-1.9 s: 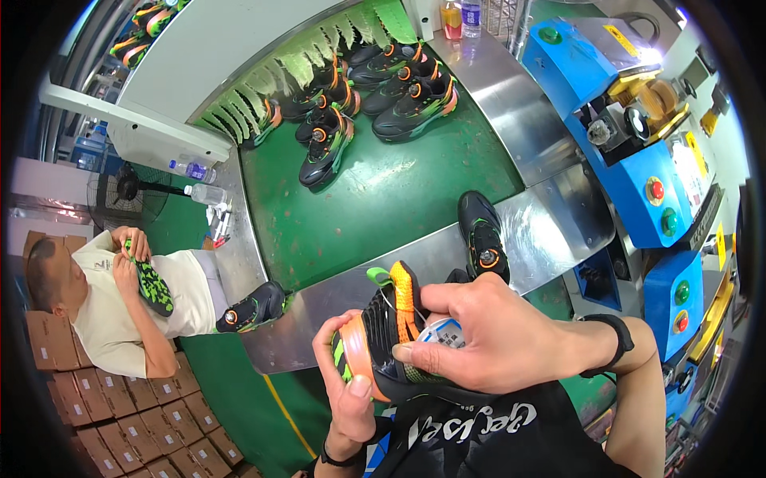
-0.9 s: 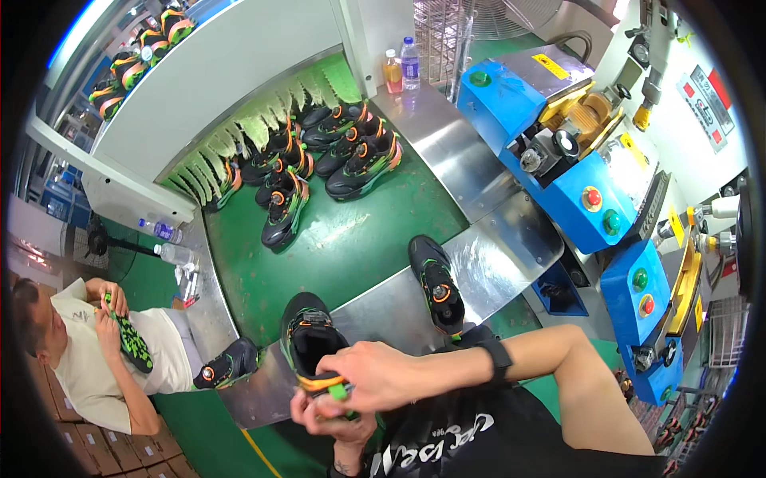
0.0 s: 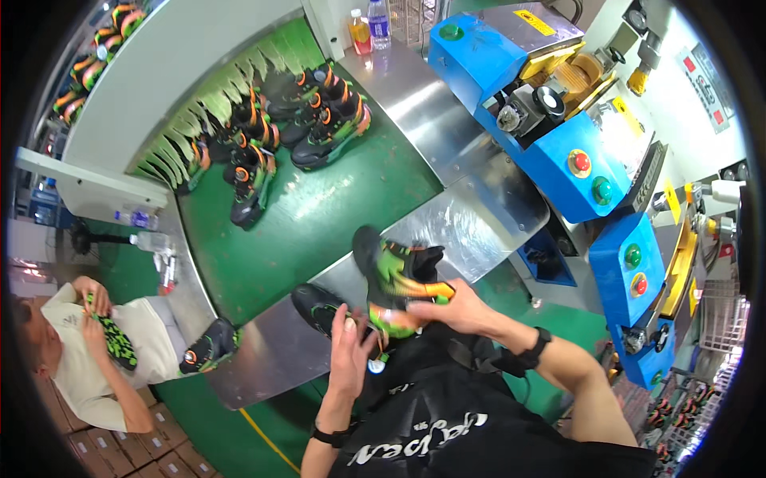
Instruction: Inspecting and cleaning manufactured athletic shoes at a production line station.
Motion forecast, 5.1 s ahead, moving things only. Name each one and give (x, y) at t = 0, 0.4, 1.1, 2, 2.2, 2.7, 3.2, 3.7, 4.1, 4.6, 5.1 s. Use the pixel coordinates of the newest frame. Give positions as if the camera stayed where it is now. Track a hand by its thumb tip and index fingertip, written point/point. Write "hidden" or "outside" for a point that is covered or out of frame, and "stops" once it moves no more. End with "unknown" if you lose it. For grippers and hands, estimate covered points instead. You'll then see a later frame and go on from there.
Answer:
black, green and orange sneaker with hang tag: (328, 313) (328, 313) (328, 313) (328, 313) (328, 313) (328, 313) (328, 313) (328, 313) (328, 313) (347, 319) (342, 388)
black, green and orange sneaker: (395, 281) (330, 291) (300, 318) (322, 307) (318, 337) (312, 339) (327, 335) (306, 342) (337, 309) (396, 270) (353, 330)
left hand: (351, 325)/(350, 308) (341, 371)/(300, 318) (298, 407)/(263, 356) (284, 341)/(278, 309) (291, 351)/(272, 314) (295, 360)/(268, 321) (289, 337)/(295, 309) (307, 364)/(252, 316) (354, 335)/(290, 294) (397, 352)/(384, 345) (384, 428)/(330, 416)
right hand: (410, 311)/(406, 302) (378, 364)/(373, 346) (354, 428)/(328, 402) (345, 373)/(337, 350) (331, 385)/(344, 384) (315, 346)/(372, 383) (320, 320)/(382, 374) (306, 315)/(364, 385) (341, 276)/(397, 333) (424, 324)/(422, 302) (394, 358)/(394, 309)

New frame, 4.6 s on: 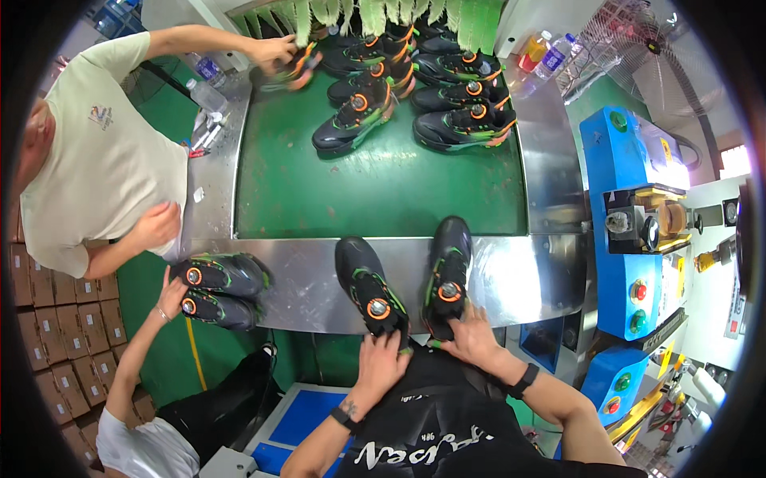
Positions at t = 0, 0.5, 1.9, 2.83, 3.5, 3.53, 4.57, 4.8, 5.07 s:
black, green and orange sneaker with hang tag: (372, 293) (378, 373) hidden hidden hidden hidden hidden hidden hidden
black, green and orange sneaker: (449, 277) (470, 345) hidden hidden hidden hidden hidden hidden hidden
black, green and orange sneaker with hang tag: (464, 127) (464, 127) (464, 127) (464, 127) (464, 127) (460, 131) (494, 251) (483, 244) (454, 300)
black, green and orange sneaker: (458, 96) (458, 96) (458, 96) (458, 96) (458, 96) (455, 101) (517, 263) stops
left hand: (405, 350)/(396, 338) (409, 436)/(372, 411) unknown
right hand: (442, 338)/(452, 318) (498, 387)/(509, 339) unknown

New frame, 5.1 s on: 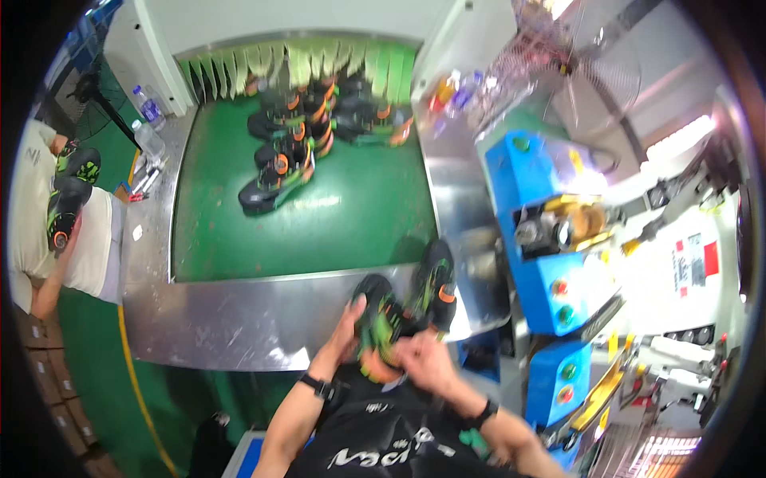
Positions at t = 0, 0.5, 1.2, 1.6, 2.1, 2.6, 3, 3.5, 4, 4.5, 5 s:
black, green and orange sneaker with hang tag: (381, 325) (400, 333) (429, 363) (435, 347) (439, 356) (446, 346) (450, 350) (456, 345) (450, 345) (440, 320) (400, 288)
left hand: (361, 300)/(368, 296) (393, 352)/(383, 298) (394, 375)/(360, 303) (406, 334)/(372, 287) (421, 359)/(377, 297) (426, 319)/(401, 278) (430, 336)/(405, 289) (434, 331)/(414, 287) (442, 351)/(399, 292) (431, 337)/(413, 299) (375, 317)/(368, 283)
right hand: (403, 347)/(403, 346) (506, 363)/(494, 343) (453, 357)/(398, 293) (452, 331)/(404, 294) (474, 334)/(423, 286) (467, 331)/(428, 283) (474, 334)/(428, 292) (475, 315)/(434, 298) (475, 316)/(427, 285) (471, 265)/(432, 265) (461, 362)/(477, 315)

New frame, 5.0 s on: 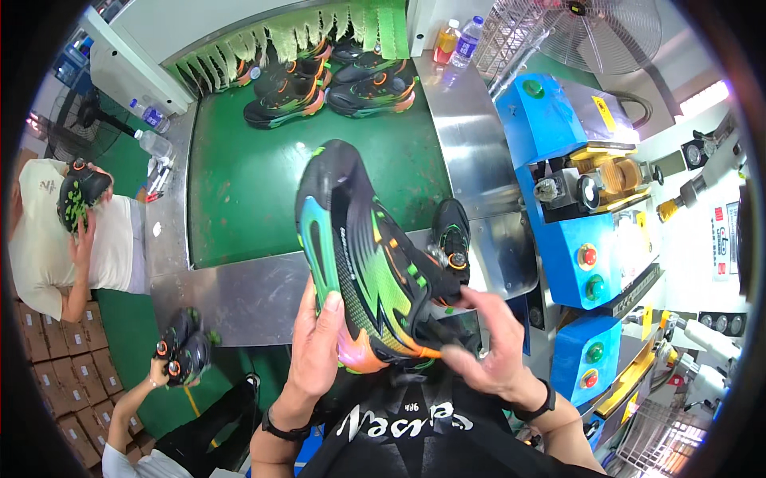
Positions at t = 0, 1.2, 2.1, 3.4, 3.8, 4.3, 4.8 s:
black, green and orange sneaker with hang tag: (373, 263) (397, 267) (401, 264) (376, 252) (372, 257) (382, 293) (375, 290)
left hand: (339, 297)/(342, 258) (349, 316)/(344, 274) (351, 308)/(319, 261) (314, 287)/(322, 246) (315, 283)/(308, 241) (336, 302)/(328, 265) (344, 296)/(327, 255)
right hand: (449, 346)/(468, 292) (399, 361)/(388, 352) (381, 346)/(376, 335) (381, 356)/(393, 287) (378, 354)/(392, 294) (374, 347)/(376, 324) (383, 329)/(376, 310)

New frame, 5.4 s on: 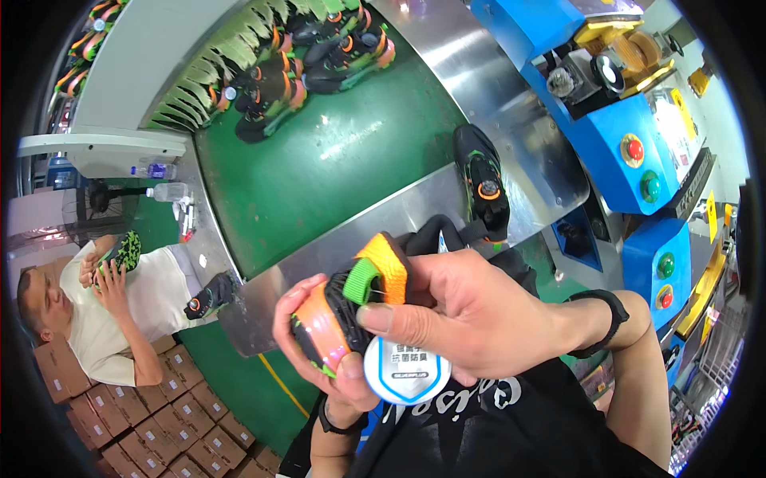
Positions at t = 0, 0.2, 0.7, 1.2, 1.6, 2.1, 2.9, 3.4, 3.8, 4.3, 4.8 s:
black, green and orange sneaker with hang tag: (353, 305) (367, 280) (326, 321) (326, 320) (319, 323) (324, 261) (370, 235) stops
black, green and orange sneaker: (482, 180) (482, 180) (482, 180) (482, 180) (482, 180) (482, 180) (490, 192) (366, 279) (373, 342) (403, 310) (399, 301)
left hand: (350, 352)/(298, 286) (371, 322)/(318, 275) (284, 327)/(289, 272) (291, 348)/(283, 274) (313, 358)/(291, 279) (381, 321)/(327, 316) (442, 248)/(415, 215) (288, 285)/(313, 250) (406, 341)/(365, 274) (404, 323)/(357, 268) (401, 320)/(293, 282)
right hand: (374, 311)/(368, 328) (383, 284)/(374, 303) (333, 313)/(373, 329) (358, 318)/(380, 339) (364, 329)/(384, 331) (349, 328)/(350, 303) (494, 237)/(487, 192) (438, 274)/(413, 223) (423, 296)/(410, 246) (412, 305)/(400, 252) (408, 324)/(394, 259)

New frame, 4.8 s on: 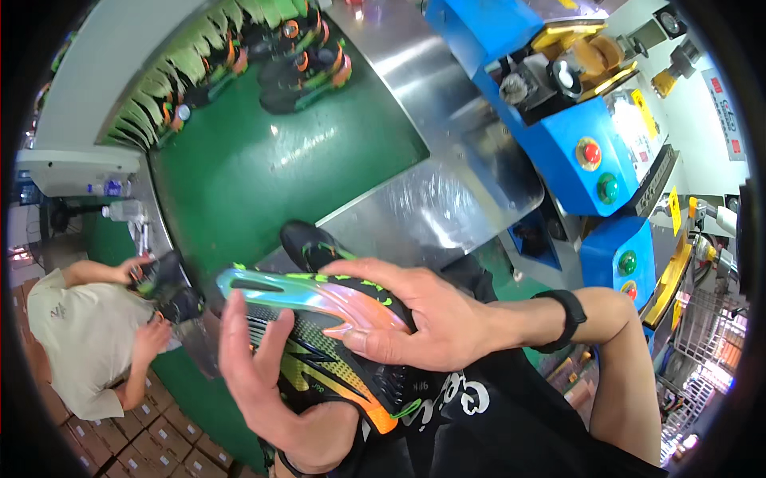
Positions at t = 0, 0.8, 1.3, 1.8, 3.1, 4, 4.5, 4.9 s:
black, green and orange sneaker with hang tag: (314, 246) (314, 246) (314, 246) (314, 246) (314, 246) (314, 246) (324, 262) (256, 356)
black, green and orange sneaker: (323, 341) (315, 351) (334, 360) (377, 379) (337, 407) (415, 196) (383, 228) (337, 296)
left hand: (344, 345)/(230, 315) (337, 375)/(214, 334) (377, 361)/(241, 303) (391, 379)/(343, 313) (238, 370)/(205, 265) (343, 285)/(331, 263) (369, 301)/(357, 289) (311, 407)/(279, 379)
right hand: (352, 349)/(333, 281) (382, 373)/(344, 280) (391, 372)/(343, 271) (398, 387)/(346, 281) (344, 379)/(255, 292) (445, 235)/(455, 184) (412, 272)/(424, 249) (365, 364)/(380, 304)

